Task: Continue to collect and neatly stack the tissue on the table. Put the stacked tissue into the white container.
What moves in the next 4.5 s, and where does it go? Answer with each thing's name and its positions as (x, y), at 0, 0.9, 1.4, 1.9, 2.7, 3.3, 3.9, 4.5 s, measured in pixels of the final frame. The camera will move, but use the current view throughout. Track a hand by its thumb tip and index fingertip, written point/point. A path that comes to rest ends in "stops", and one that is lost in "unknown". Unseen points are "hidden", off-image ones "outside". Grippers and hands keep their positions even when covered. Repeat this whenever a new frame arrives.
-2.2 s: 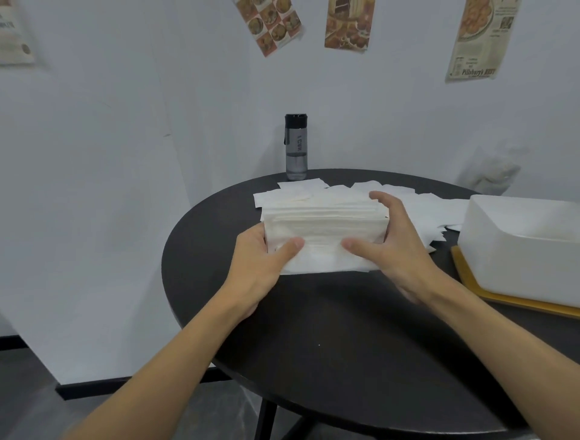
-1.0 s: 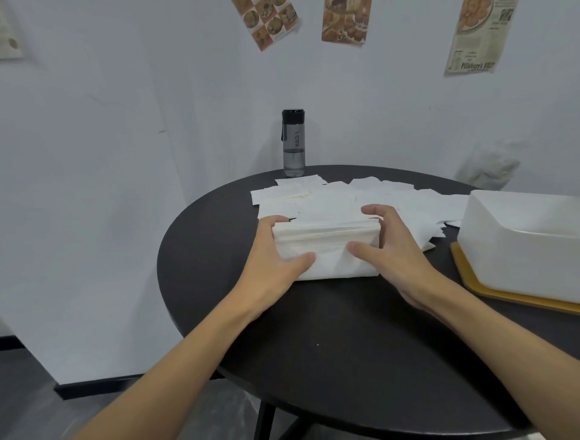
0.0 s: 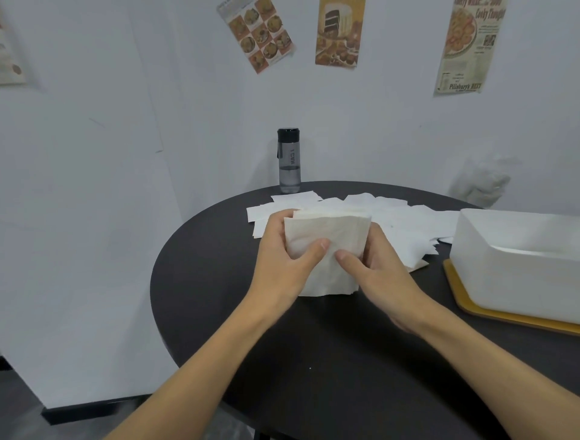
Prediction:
stack of white tissues: (327, 252) (330, 254) (330, 253) (335, 249) (359, 229) (559, 216) (538, 247) (536, 255)
left hand: (327, 241)/(304, 211) (318, 227)/(307, 213) (318, 243)/(309, 231) (322, 243)/(310, 219) (346, 212)/(343, 202) (525, 206)/(531, 178) (516, 244)/(531, 227) (527, 258)/(531, 246)
right hand: (334, 248)/(340, 220) (343, 244)/(341, 217) (349, 241)/(350, 228) (348, 241)/(349, 218) (382, 213)/(386, 192) outside (570, 230)/(572, 226) (542, 251)/(538, 227)

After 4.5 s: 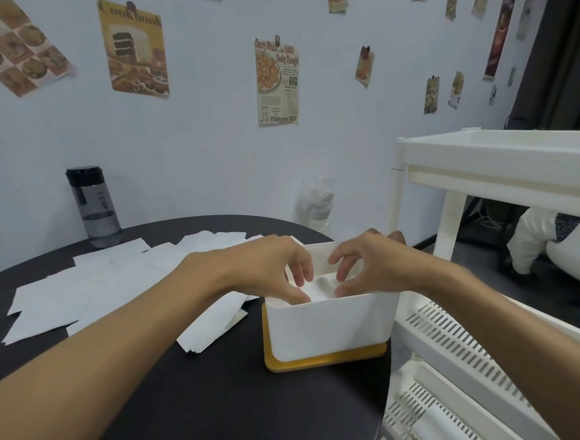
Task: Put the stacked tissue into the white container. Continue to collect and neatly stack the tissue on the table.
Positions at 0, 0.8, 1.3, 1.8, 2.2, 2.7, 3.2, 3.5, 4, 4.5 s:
stack of white tissues: (321, 289) (307, 292) stops
white tissue: hidden hidden (158, 316) (158, 316) (156, 326) (142, 305) (91, 310) (87, 332) (103, 417) (103, 437)
left hand: (312, 296)/(313, 283) (229, 265)/(236, 266) (96, 343)/(101, 331) (150, 345)/(145, 321) (143, 345)/(139, 332) (127, 337)/(131, 331) (83, 295)/(81, 280) (77, 302)/(85, 291) (93, 378)/(106, 344) (114, 360)/(125, 339)
right hand: (325, 283)/(324, 256) (270, 256)/(266, 247) (122, 331)/(115, 326) (180, 307)/(188, 287) (182, 309)/(198, 314) (189, 277)/(192, 291) (154, 278)/(142, 292) (141, 284)/(131, 291) (118, 375)/(119, 374) (186, 308)/(194, 288)

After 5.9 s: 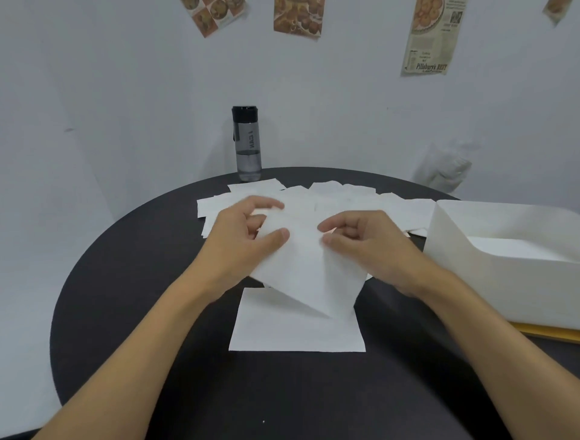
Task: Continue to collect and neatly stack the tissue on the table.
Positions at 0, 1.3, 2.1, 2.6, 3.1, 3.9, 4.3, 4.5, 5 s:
white tissue: (310, 259) (302, 327) (302, 327) (302, 327) (302, 327) hidden hidden hidden hidden
white tissue: hidden (343, 247) (341, 232) (319, 212) (300, 250) (299, 325) stops
white tissue: (279, 259) (279, 259) (279, 259) (279, 259) (279, 259) (279, 259) (280, 262) (282, 260) (279, 243)
left hand: (284, 232)/(284, 207) (295, 312)/(296, 302) (290, 304)/(285, 294) (270, 208)/(255, 182) (278, 229)/(286, 225) (292, 279)/(291, 259) (286, 275)/(284, 262) (288, 273)/(286, 260) (260, 212)/(241, 194)
right hand: (323, 237)/(317, 234) (326, 237)/(338, 217) (357, 212)/(356, 227) (344, 174)/(334, 175) (316, 224)/(308, 204) (326, 248)/(328, 244) (299, 261)/(298, 248) (303, 261)/(296, 246) (322, 228)/(306, 212)

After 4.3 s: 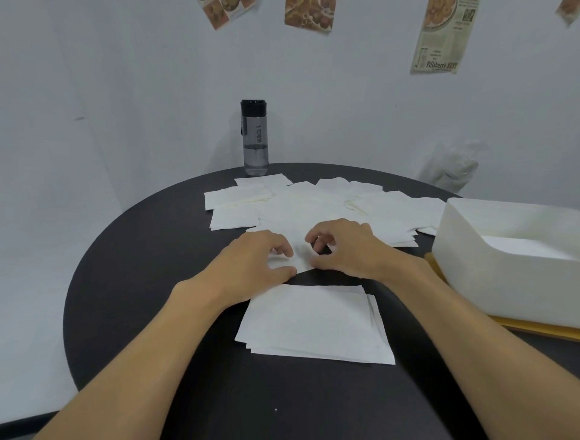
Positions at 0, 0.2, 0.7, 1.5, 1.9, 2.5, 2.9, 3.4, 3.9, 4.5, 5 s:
white tissue: (295, 254) (296, 252) (293, 235) (314, 324) (316, 324) (277, 294) stops
white tissue sheets: hidden hidden hidden (299, 212) (299, 212) (299, 212) (290, 210) (288, 211) (289, 211) (283, 208) (298, 221)
left hand: (295, 269)/(293, 256) (297, 266)/(295, 254) (271, 205)/(252, 187) (298, 281)/(306, 260) (295, 298)/(303, 276) (288, 283)/(285, 273) (289, 283)/(285, 272) (290, 282)/(286, 270) (289, 282)/(287, 269) (288, 278)/(286, 270) (254, 194)/(244, 183)
right hand: (308, 255)/(306, 243) (312, 256)/(305, 240) (333, 222)/(317, 206) (338, 303)/(329, 284) (328, 310)/(321, 286) (304, 228)/(308, 217) (302, 235)/(307, 225) (302, 234)/(305, 230) (311, 234)/(306, 227) (316, 200)/(312, 206) (340, 181)/(325, 180)

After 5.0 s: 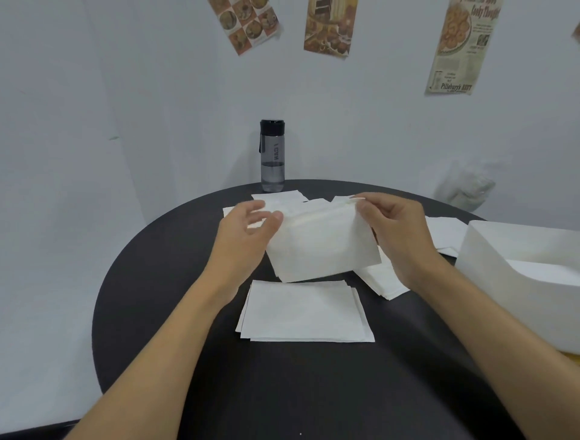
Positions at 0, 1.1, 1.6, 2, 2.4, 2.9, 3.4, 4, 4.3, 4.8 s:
white tissue sheets: (322, 241) (311, 263) (318, 248) (316, 259) (323, 264) (321, 265) (323, 267) (324, 265) (327, 244) (305, 292)
left hand: (277, 213)/(267, 201) (276, 214)/(282, 232) (257, 213)/(268, 230) (280, 221)/(296, 207) (298, 245)/(296, 190) (302, 242)/(296, 191) (302, 245)/(303, 192) (302, 243)/(315, 186) (298, 232)/(295, 194) (280, 261)/(269, 234)
right hand: (361, 202)/(346, 201) (322, 259)/(328, 241) (351, 232)/(359, 235) (336, 244)/(339, 253) (319, 250)/(319, 220) (324, 242)/(330, 236) (325, 241)/(329, 236) (324, 246)/(326, 233) (340, 234)/(340, 227) (333, 275)/(330, 252)

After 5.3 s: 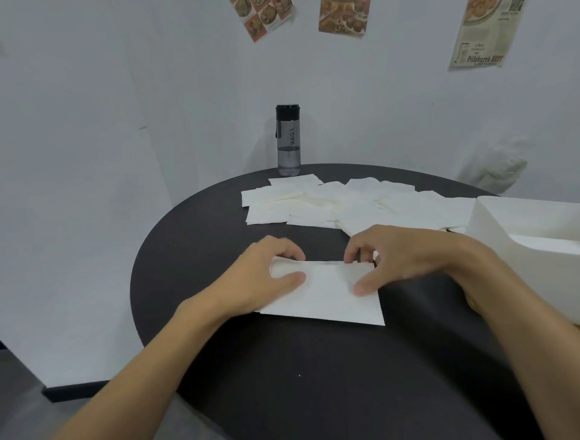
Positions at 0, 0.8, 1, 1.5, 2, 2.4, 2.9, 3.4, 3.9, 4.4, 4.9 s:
white tissue sheets: (322, 292) (309, 286) (309, 286) (309, 286) (309, 286) (309, 286) hidden hidden hidden hidden hidden
white tissue: (283, 190) (283, 190) (283, 190) (270, 194) (271, 168) (292, 193) (307, 273) (309, 284) stops
white tissue: hidden hidden hidden hidden hidden hidden (264, 190) (264, 190) (264, 190) (274, 184) (295, 180)
left hand: (303, 274)/(305, 261) (273, 220)/(269, 206) (270, 222)/(268, 213) (269, 222)/(268, 211) (252, 195)/(235, 174) (270, 188)/(256, 157) (293, 229)/(279, 242) (282, 225)/(283, 223) (268, 205)/(263, 195) (259, 180)/(260, 190) (282, 169)/(289, 175)
right hand: (353, 290)/(346, 265) (303, 200)/(305, 203) (288, 185)/(289, 185) (278, 197)/(279, 197) (290, 152)/(285, 157) (311, 170)/(302, 173) (319, 246)/(321, 244) (327, 280)/(315, 269) (304, 254)/(307, 260) (304, 253)/(307, 261) (346, 186)/(375, 152)

